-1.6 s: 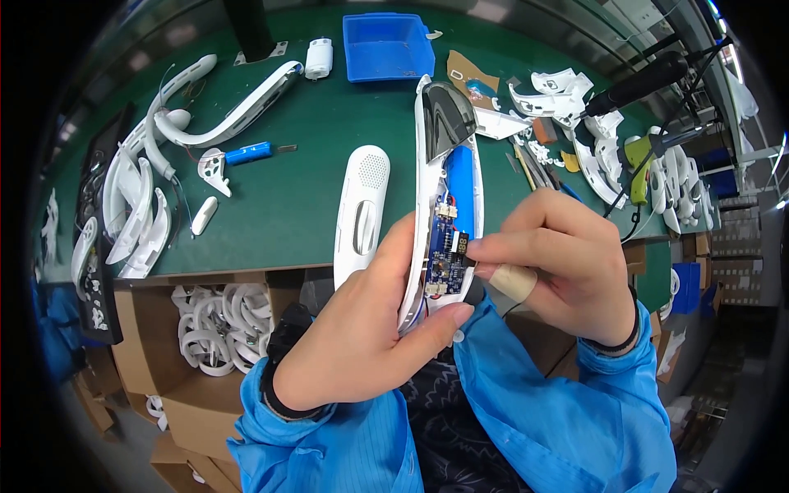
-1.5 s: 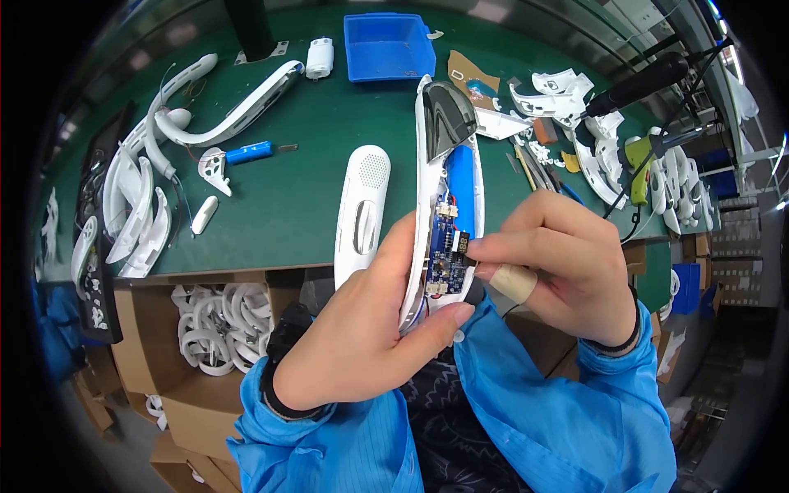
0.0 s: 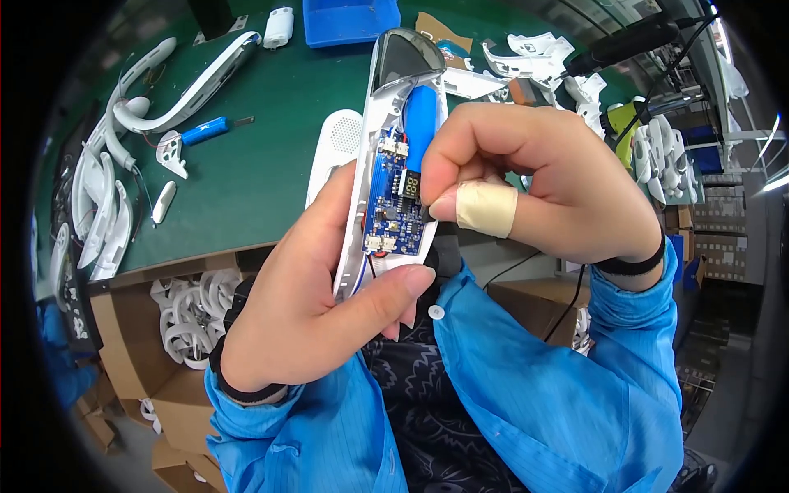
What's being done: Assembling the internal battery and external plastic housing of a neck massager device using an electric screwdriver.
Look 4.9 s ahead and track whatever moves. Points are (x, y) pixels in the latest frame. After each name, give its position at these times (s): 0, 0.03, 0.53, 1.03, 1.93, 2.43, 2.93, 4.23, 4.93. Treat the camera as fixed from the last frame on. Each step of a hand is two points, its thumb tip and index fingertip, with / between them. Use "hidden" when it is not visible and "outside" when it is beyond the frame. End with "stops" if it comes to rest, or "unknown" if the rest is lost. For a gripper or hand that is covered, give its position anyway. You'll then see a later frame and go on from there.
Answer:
white U-shaped neck massager body: (394, 185) (395, 185) (388, 182) (325, 205) (309, 206) (277, 199) (288, 217) (288, 162) (349, 138)
white curved housing cover: (469, 84) (469, 84) (469, 84) (469, 84) (469, 84) (432, 56) (410, 60) (462, 110) (509, 96)
left hand: (427, 269)/(399, 165) (428, 269)/(400, 166) (426, 268)/(397, 173) (347, 273)/(351, 202) (355, 277)/(345, 214) (308, 259)/(314, 217) (319, 272)/(342, 200) (346, 196)/(350, 139) (465, 267)/(382, 56)
right hand: (454, 201)/(447, 192) (455, 200)/(447, 190) (446, 200)/(440, 183) (397, 164)/(394, 127) (379, 194)/(378, 155) (419, 99)/(431, 75) (407, 77)/(419, 43) (489, 202)/(517, 163) (486, 278)/(573, 194)

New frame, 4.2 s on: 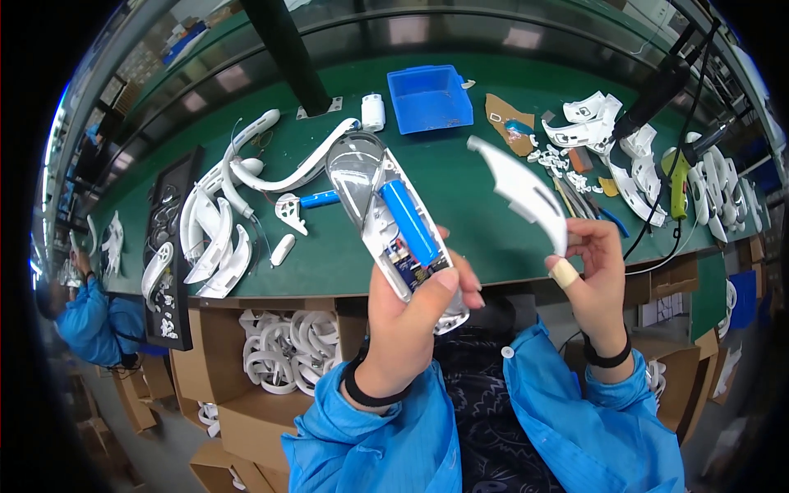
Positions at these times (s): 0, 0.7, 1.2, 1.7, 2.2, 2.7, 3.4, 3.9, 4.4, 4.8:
white U-shaped neck massager body: (401, 240) (441, 236) (411, 251) (414, 256) (425, 266) (420, 276) (426, 271) (447, 266) (441, 293) (439, 297)
white curved housing cover: (524, 191) (543, 192) (465, 221) (466, 238) (461, 238) (457, 252) (446, 259) (439, 273) (438, 278) (449, 279)
left hand: (439, 266)/(441, 224) (489, 302)/(457, 168) (497, 319)/(467, 175) (503, 301)/(459, 182) (493, 301)/(463, 187) (445, 274)/(454, 189) (409, 323)/(449, 194) (424, 265)/(400, 202) (410, 266)/(402, 227) (424, 269)/(421, 234)
right hand: (549, 265)/(570, 231) (533, 322)/(594, 257) (514, 333)/(561, 265) (580, 256)/(534, 249) (562, 236)/(504, 265) (555, 245)/(493, 291) (536, 250)/(478, 283) (470, 342)/(501, 307) (451, 350)/(488, 318) (445, 336)/(462, 304)

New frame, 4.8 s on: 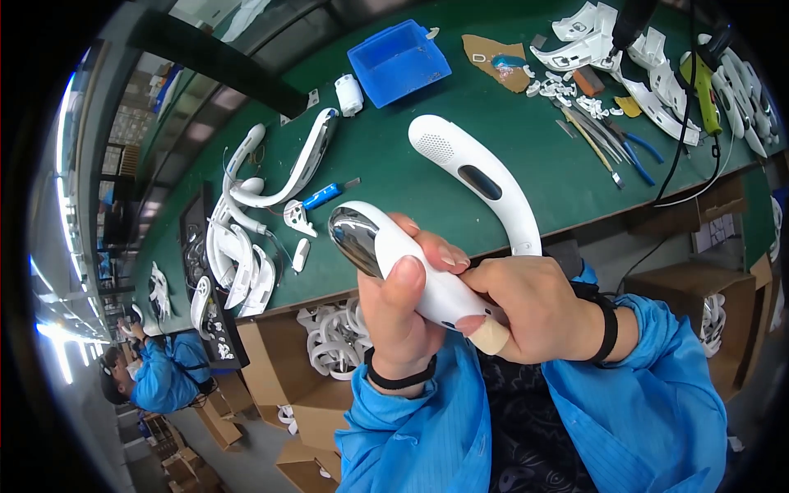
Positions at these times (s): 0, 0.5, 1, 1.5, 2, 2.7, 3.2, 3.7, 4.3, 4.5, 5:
white U-shaped neck massager body: (438, 286) (497, 255) (546, 254) (527, 337) (527, 355) (537, 353) (533, 362) (508, 357) (489, 366) (495, 360) (533, 301)
white curved housing cover: (425, 277) (480, 202) (510, 197) (432, 266) (439, 293) (426, 281) (432, 266) (420, 284) (428, 309) (440, 298) (500, 61)
left hand: (404, 266)/(409, 219) (408, 259)/(386, 140) (423, 330)/(398, 201) (469, 321)/(423, 251) (481, 326)/(437, 276) (454, 342)/(385, 281) (462, 310)/(398, 252) (451, 380)/(400, 257) (449, 400)/(375, 311) (443, 380)/(374, 292) (271, 371)/(251, 305)
right hand: (455, 325)/(469, 286) (529, 238)/(503, 202) (571, 235)/(532, 192) (474, 254)/(456, 252) (465, 303)/(464, 268) (486, 282)/(498, 228) (472, 286)/(478, 235) (468, 285)/(462, 246) (449, 343)/(442, 273) (449, 334)/(445, 272) (558, 114)/(520, 114)

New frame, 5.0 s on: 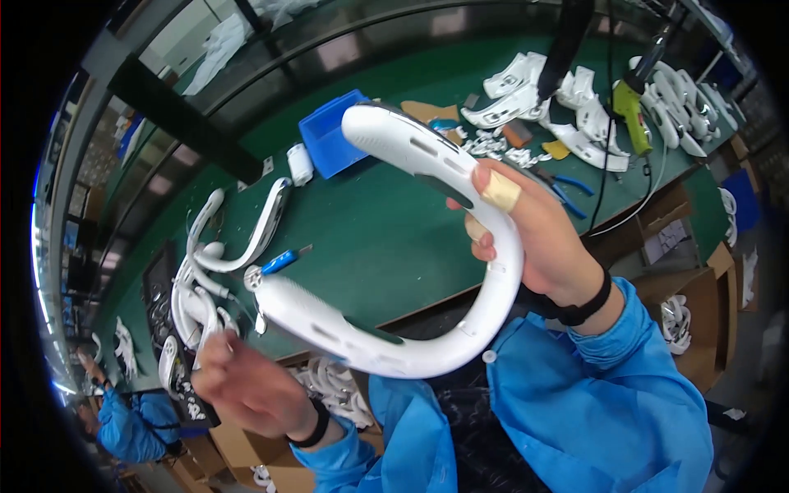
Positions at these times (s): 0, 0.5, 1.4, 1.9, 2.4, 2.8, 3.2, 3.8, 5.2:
white U-shaped neck massager body: (475, 335) (421, 336) (389, 171) (390, 177) (389, 179) (390, 179) (395, 178) (384, 180) (409, 344)
white curved housing cover: (432, 133) (451, 195) (473, 224) (474, 219) (470, 217) (471, 218) (471, 222) (469, 243) (356, 309)
left hand: (250, 414)/(228, 354) (335, 301)/(311, 299) (359, 288)/(338, 245) (360, 279)/(337, 244) (359, 274)/(336, 242) (359, 274)/(337, 243) (358, 276)/(337, 244) (338, 286)/(348, 261) (316, 302)/(336, 273)
right hand: (479, 176)/(451, 177) (477, 214)/(458, 187) (465, 235)/(457, 178) (467, 231)/(458, 185) (467, 230)/(458, 184) (466, 231)/(458, 185) (463, 231)/(457, 187) (483, 222)/(453, 193) (436, 395)/(397, 285)

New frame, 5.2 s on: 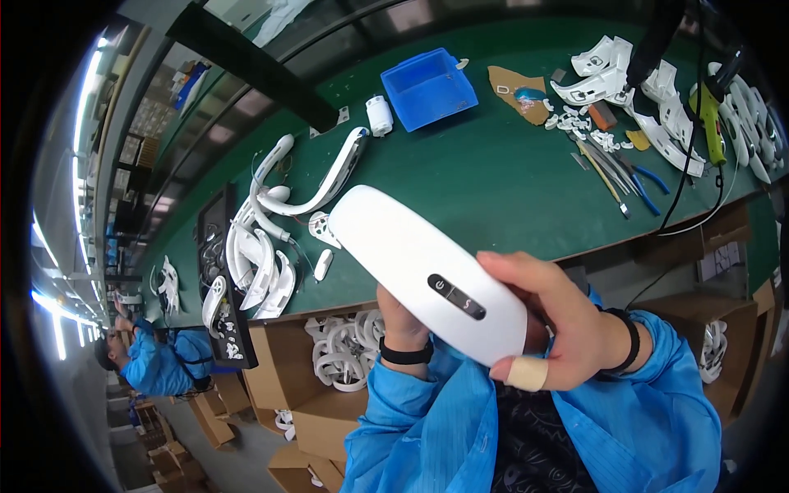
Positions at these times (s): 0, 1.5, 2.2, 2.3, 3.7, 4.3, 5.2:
white U-shaped neck massager body: (475, 314) (469, 314) (462, 129) (462, 128) (551, 233) (560, 239) (546, 227)
white curved housing cover: (425, 271) (416, 278) (578, 197) (580, 196) (613, 230) (621, 232) (604, 234)
left hand: (381, 259)/(405, 232) (359, 262)/(383, 213) (400, 293)/(404, 223) (402, 292)/(405, 222) (421, 70)/(427, 69) (305, 94)/(322, 92) (438, 62)/(433, 65)
right hand: (495, 372)/(483, 252) (483, 364)/(473, 247) (571, 207)/(551, 144) (574, 206)/(554, 145) (569, 260)/(584, 221) (581, 247)/(588, 203) (569, 260)/(580, 221)

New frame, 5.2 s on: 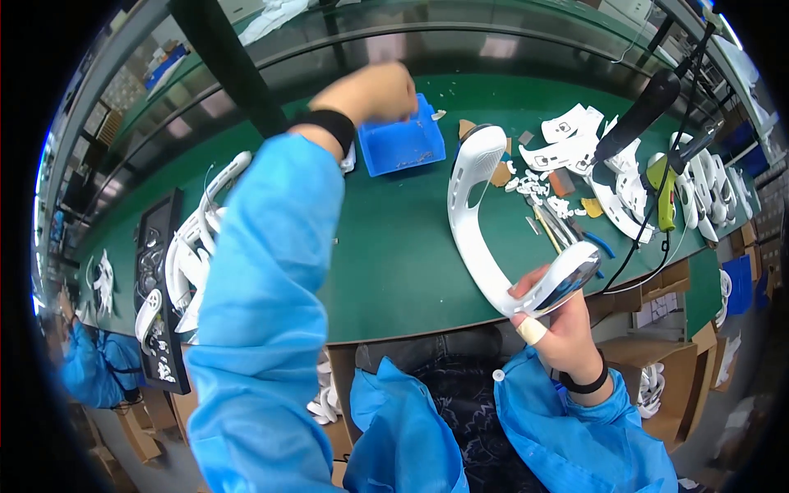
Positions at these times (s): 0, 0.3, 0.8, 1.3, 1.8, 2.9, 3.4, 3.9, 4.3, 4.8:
white U-shaped neck massager body: (496, 290) (496, 293) (497, 296) (496, 296) (472, 305) (475, 311) stops
white curved housing cover: (552, 299) (551, 305) (553, 304) (548, 300) (508, 314) (534, 340) (532, 343) (533, 350) stops
black electric screwdriver: (637, 116) (637, 116) (637, 116) (637, 116) (637, 116) (574, 102) (622, 136) (624, 165) (612, 175) (587, 187)
left hand: (415, 109)/(408, 110) (421, 155)/(417, 148) (410, 129)/(408, 128) (408, 134)/(407, 132) (462, 226)/(458, 219) (489, 236)/(484, 222) (490, 238)/(486, 225) (494, 249)/(485, 227) (493, 248)/(485, 226) (490, 245)/(481, 222)
right hand: (516, 323)/(529, 285) (513, 327)/(520, 296) (512, 327)/(520, 295) (510, 328)/(521, 291) (481, 339)/(502, 282) (603, 112)/(587, 78) (697, 139)/(601, 76) (749, 238)/(580, 65) (734, 256)/(568, 68) (684, 211)/(537, 82)

